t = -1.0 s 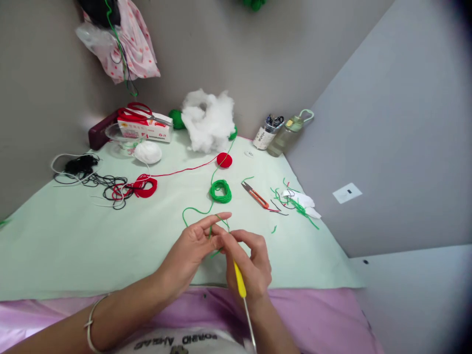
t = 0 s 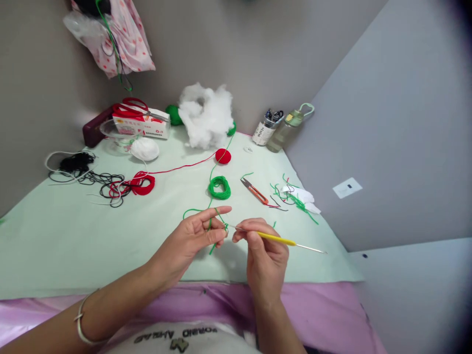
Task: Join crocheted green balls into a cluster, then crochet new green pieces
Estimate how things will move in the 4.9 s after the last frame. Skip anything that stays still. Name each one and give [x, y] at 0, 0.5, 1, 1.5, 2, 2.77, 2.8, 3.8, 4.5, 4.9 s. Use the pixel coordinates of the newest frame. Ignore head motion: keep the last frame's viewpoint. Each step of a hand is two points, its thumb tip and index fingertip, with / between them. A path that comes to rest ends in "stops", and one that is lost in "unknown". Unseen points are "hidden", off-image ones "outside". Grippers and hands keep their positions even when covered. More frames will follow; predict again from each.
yellow-handled crochet hook: [277, 239] [271, 225] [259, 229] [271, 241] [267, 236] [271, 232] [272, 231] [270, 226] [275, 241] [275, 234]
right hand: [249, 230]/[242, 228] [251, 222]/[243, 224] [237, 225]/[228, 226] [241, 234]/[230, 230] [241, 231]/[230, 229] [245, 226]/[239, 224] [247, 225]/[241, 224] [252, 223]/[246, 225] [245, 236]/[235, 232] [247, 231]/[239, 229]

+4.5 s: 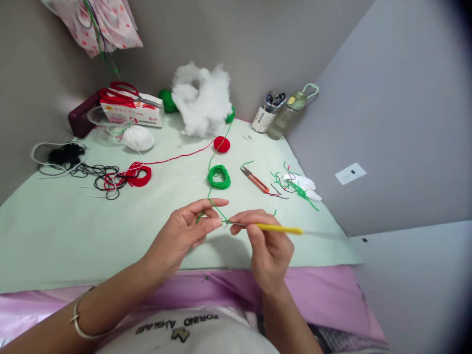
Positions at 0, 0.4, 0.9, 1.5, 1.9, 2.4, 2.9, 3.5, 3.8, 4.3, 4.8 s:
yellow-handled crochet hook: [279, 229] [278, 222] [286, 218] [270, 226] [282, 224] [280, 225] [274, 236] [277, 227] [251, 272] [269, 230] [236, 275]
left hand: [225, 216]/[227, 202] [225, 218]/[227, 201] [223, 214]/[228, 204] [230, 221]/[230, 201] [222, 215]/[223, 212] [222, 214]/[224, 212] [224, 217]/[223, 215] [227, 216]/[226, 210] [229, 221]/[231, 208] [231, 224]/[230, 206] [230, 220]/[231, 206]
right hand: [246, 226]/[236, 222] [249, 220]/[240, 218] [258, 214]/[250, 215] [242, 220]/[234, 219] [254, 216]/[247, 214] [251, 217]/[243, 216] [246, 224]/[239, 220] [247, 224]/[236, 224] [234, 237]/[221, 231] [241, 224]/[233, 222] [231, 242]/[218, 234]

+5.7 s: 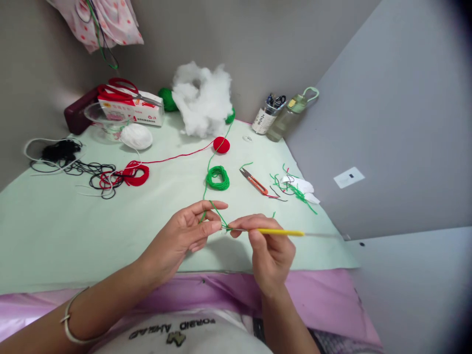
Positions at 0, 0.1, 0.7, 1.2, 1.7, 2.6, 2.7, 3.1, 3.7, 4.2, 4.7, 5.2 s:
yellow-handled crochet hook: [280, 232] [273, 268] [275, 228] [272, 253] [252, 266] [266, 225] [265, 224] [266, 220] [268, 220] [268, 225] [238, 281] [273, 237]
left hand: [227, 219]/[228, 207] [226, 219]/[227, 206] [230, 228]/[231, 211] [227, 226]/[230, 211] [230, 229]/[230, 206] [228, 228]/[232, 214] [230, 229]/[232, 214] [227, 225]/[229, 210] [231, 231]/[234, 215] [229, 228]/[231, 210] [228, 225]/[229, 207] [229, 229]/[227, 205]
right hand: [250, 231]/[240, 227] [240, 240]/[228, 234] [249, 227]/[241, 226] [240, 237]/[234, 233] [232, 236]/[224, 229] [244, 223]/[236, 222] [243, 223]/[235, 223] [244, 220]/[237, 223] [249, 221]/[241, 224] [245, 225]/[238, 225] [230, 246]/[217, 238] [244, 228]/[235, 227]

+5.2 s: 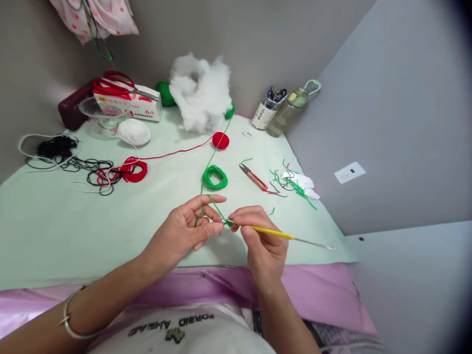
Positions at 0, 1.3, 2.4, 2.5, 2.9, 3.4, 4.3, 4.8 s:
yellow-handled crochet hook: [272, 232] [288, 221] [244, 286] [239, 275] [285, 225] [282, 219] stops
small green yarn crochet piece: [229, 223] [222, 213] [221, 218] [221, 217] [224, 222] stops
left hand: [228, 224]/[226, 201] [223, 214]/[229, 204] [222, 211]/[220, 193] [222, 212]/[220, 193] [224, 214]/[225, 198] [225, 216]/[230, 203] [229, 219]/[230, 199] [225, 216]/[231, 205]
right hand: [243, 224]/[234, 222] [255, 218]/[244, 216] [230, 241]/[214, 234] [229, 238]/[210, 231] [252, 223]/[239, 223] [255, 216]/[246, 217] [248, 221]/[238, 219] [256, 214]/[244, 215]

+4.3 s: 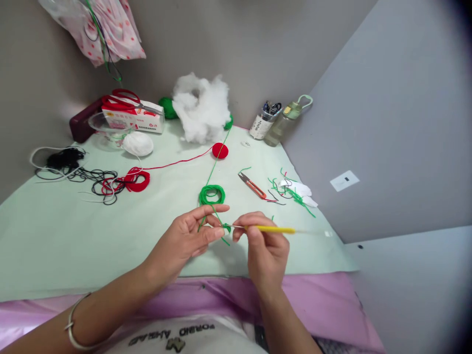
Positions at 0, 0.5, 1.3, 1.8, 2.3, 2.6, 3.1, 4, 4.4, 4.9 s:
yellow-handled crochet hook: [275, 230] [276, 227] [279, 240] [282, 229] [275, 223] [234, 280] [275, 223] [271, 243] [262, 244] [279, 227]
right hand: [247, 229]/[237, 227] [255, 222]/[243, 223] [248, 232]/[238, 228] [252, 226]/[242, 223] [253, 225]/[242, 226] [229, 244]/[217, 237] [252, 223]/[242, 224] [242, 234]/[233, 232] [234, 233]/[227, 227] [260, 223]/[251, 224]

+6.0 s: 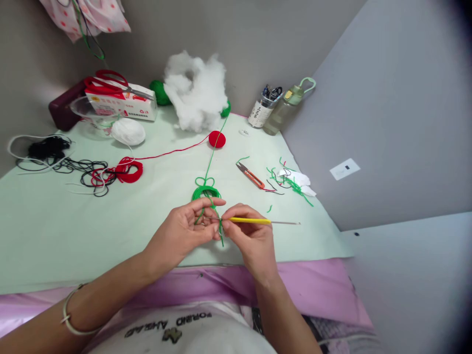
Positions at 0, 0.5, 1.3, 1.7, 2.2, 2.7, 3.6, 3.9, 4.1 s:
yellow-handled crochet hook: [251, 220] [252, 228] [255, 224] [255, 229] [256, 226] [254, 223] [257, 230] [251, 221] [250, 220]
left hand: [224, 225]/[226, 205] [223, 225]/[226, 207] [224, 217]/[225, 203] [221, 215]/[224, 202] [227, 225]/[231, 207] [222, 221]/[224, 205] [220, 217]/[217, 208] [220, 219]/[218, 208] [221, 222]/[219, 209]
right hand: [223, 221]/[224, 220] [223, 227]/[224, 226] [223, 224]/[229, 221] [221, 228]/[227, 224] [223, 231]/[226, 230] [222, 225]/[225, 223] [224, 221]/[232, 223] [224, 217]/[232, 218] [224, 219]/[231, 218]

